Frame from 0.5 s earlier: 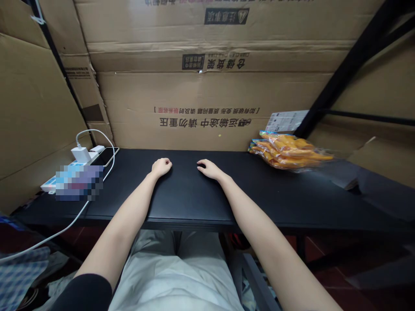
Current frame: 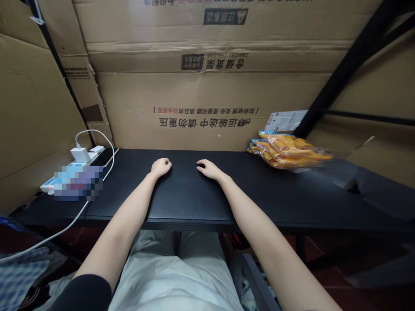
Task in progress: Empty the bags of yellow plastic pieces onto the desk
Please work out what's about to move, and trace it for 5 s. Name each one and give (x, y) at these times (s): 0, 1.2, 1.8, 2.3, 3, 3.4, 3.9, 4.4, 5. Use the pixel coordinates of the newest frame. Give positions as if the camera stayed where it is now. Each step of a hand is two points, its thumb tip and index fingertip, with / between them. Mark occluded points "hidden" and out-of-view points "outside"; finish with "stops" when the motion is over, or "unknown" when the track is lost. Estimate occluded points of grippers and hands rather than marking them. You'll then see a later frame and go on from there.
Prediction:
clear plastic bag with colorful header: (287, 143) (287, 143) (287, 143) (287, 143) (280, 140) (215, 144) (194, 157) (189, 152) (190, 157)
left hand: (169, 164)/(171, 167) (169, 164)/(171, 167) (170, 164)/(171, 167) (170, 163)/(170, 167) (170, 163)/(171, 167) (170, 163)/(171, 165) (174, 166)/(178, 159) (174, 155)/(177, 157) (180, 160)/(182, 163)
right hand: (198, 167)/(195, 164) (198, 167)/(195, 164) (256, 141)/(252, 142) (285, 147)/(266, 145) (258, 137)/(252, 144) (219, 136)/(209, 146) (210, 151)/(209, 158) (205, 153)/(202, 152) (189, 168)/(187, 154)

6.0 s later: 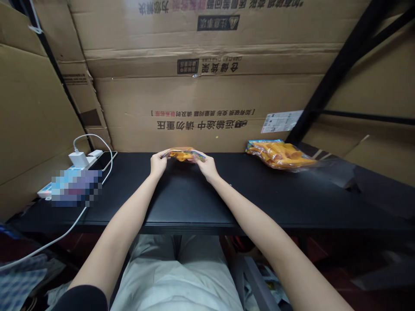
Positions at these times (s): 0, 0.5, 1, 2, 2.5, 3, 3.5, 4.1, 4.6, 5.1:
clear plastic bag with colorful header: (183, 155) (186, 157) (188, 152) (184, 134) (180, 120) (174, 153) (182, 155) (182, 157) stops
left hand: (170, 152)/(171, 149) (177, 159)/(171, 150) (175, 150)/(178, 149) (173, 131)/(173, 132) (165, 129)/(172, 123) (167, 147)/(166, 153) (172, 152)/(171, 156) (164, 150)/(163, 157) (159, 150)/(160, 158) unknown
right hand: (192, 155)/(190, 153) (198, 151)/(196, 150) (199, 150)/(195, 147) (194, 119)/(193, 123) (220, 107)/(199, 107) (193, 147)/(188, 156) (193, 147)/(193, 151) (196, 145)/(195, 153) (196, 147)/(195, 156) (194, 149)/(192, 153)

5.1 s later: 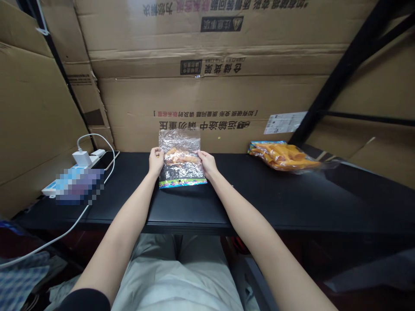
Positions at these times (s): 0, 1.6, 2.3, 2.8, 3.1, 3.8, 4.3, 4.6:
clear plastic bag with colorful header: (181, 158) (187, 154) (183, 154) (186, 152) (193, 146) (127, 142) (112, 150) (112, 152)
right hand: (196, 149)/(194, 153) (200, 150)/(210, 137) (198, 151)/(195, 154) (202, 150)/(198, 151) (211, 147)/(205, 148) (191, 154)/(191, 156) stops

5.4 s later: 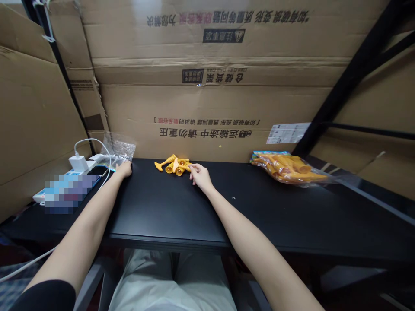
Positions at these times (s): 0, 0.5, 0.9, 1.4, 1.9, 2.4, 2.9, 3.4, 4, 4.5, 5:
clear plastic bag with colorful header: (117, 152) (115, 152) (110, 149) stops
clear plastic bag with colorful header: (287, 165) (287, 165) (287, 165) (287, 165) (287, 165) (287, 165) (287, 165) (287, 163) (246, 156) (172, 161) (178, 162)
bunch of yellow plastic pieces: (174, 166) (174, 166) (176, 165) (179, 164) (187, 165) stops
left hand: (128, 170)/(133, 162) (128, 169)/(131, 163) (121, 167)/(124, 163) (160, 164)/(161, 160) (174, 166)/(174, 167) (174, 168)/(174, 165) (175, 168)/(176, 165) (175, 168)/(175, 166) (178, 168)/(182, 167) (150, 151)/(170, 154) (164, 154)/(173, 153)
right hand: (190, 166)/(187, 168) (189, 167)/(186, 168) (185, 169)/(187, 171) (186, 174)/(187, 169) (197, 170)/(195, 162) (200, 161)/(197, 160) (282, 169)/(270, 169) (280, 165)/(265, 168) (235, 152)/(226, 156) (192, 147)/(191, 159) (189, 158)/(188, 151)

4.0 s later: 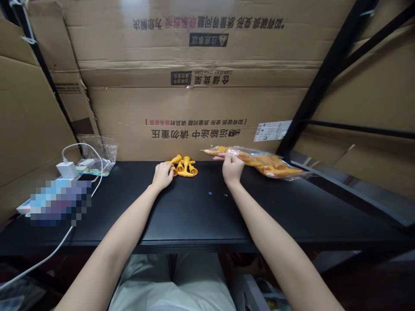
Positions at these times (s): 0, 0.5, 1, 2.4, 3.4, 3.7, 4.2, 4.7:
clear plastic bag with colorful header: (235, 155) (164, 163) (170, 163) (172, 154) (178, 142) (178, 140) (175, 135) (178, 149)
left hand: (172, 169)/(175, 168) (142, 154)/(163, 156) (157, 156)/(166, 155) (164, 149)/(170, 150) (163, 131)/(170, 136) (166, 127)/(174, 131) (162, 124)/(167, 125) (166, 146)/(168, 138)
right hand: (225, 151)/(217, 156) (184, 148)/(184, 160) (182, 159)/(180, 152) (186, 157)/(180, 153) (187, 130)/(185, 132) (187, 125)/(186, 127) (192, 120)/(186, 122) (208, 140)/(198, 142)

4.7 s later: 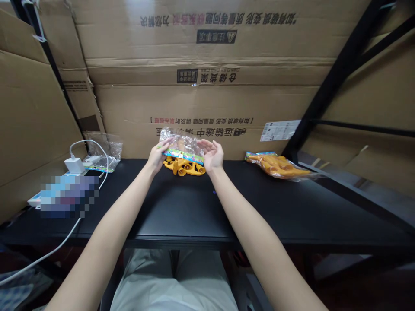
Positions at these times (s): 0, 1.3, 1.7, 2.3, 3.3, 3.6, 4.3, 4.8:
clear plastic bag with colorful header: (183, 147) (179, 163) (183, 169) (184, 171) (179, 172) (177, 169) (182, 156) (186, 155)
left hand: (171, 144)/(173, 137) (171, 155)/(171, 160) (172, 156)/(172, 163) (168, 154)/(167, 162) unknown
right hand: (213, 138)/(203, 140) (195, 157)/(201, 153) (197, 153)/(197, 155) (203, 150)/(199, 155) (198, 153)/(195, 156) (196, 153)/(196, 162) (199, 152)/(196, 156) (202, 151)/(199, 154)

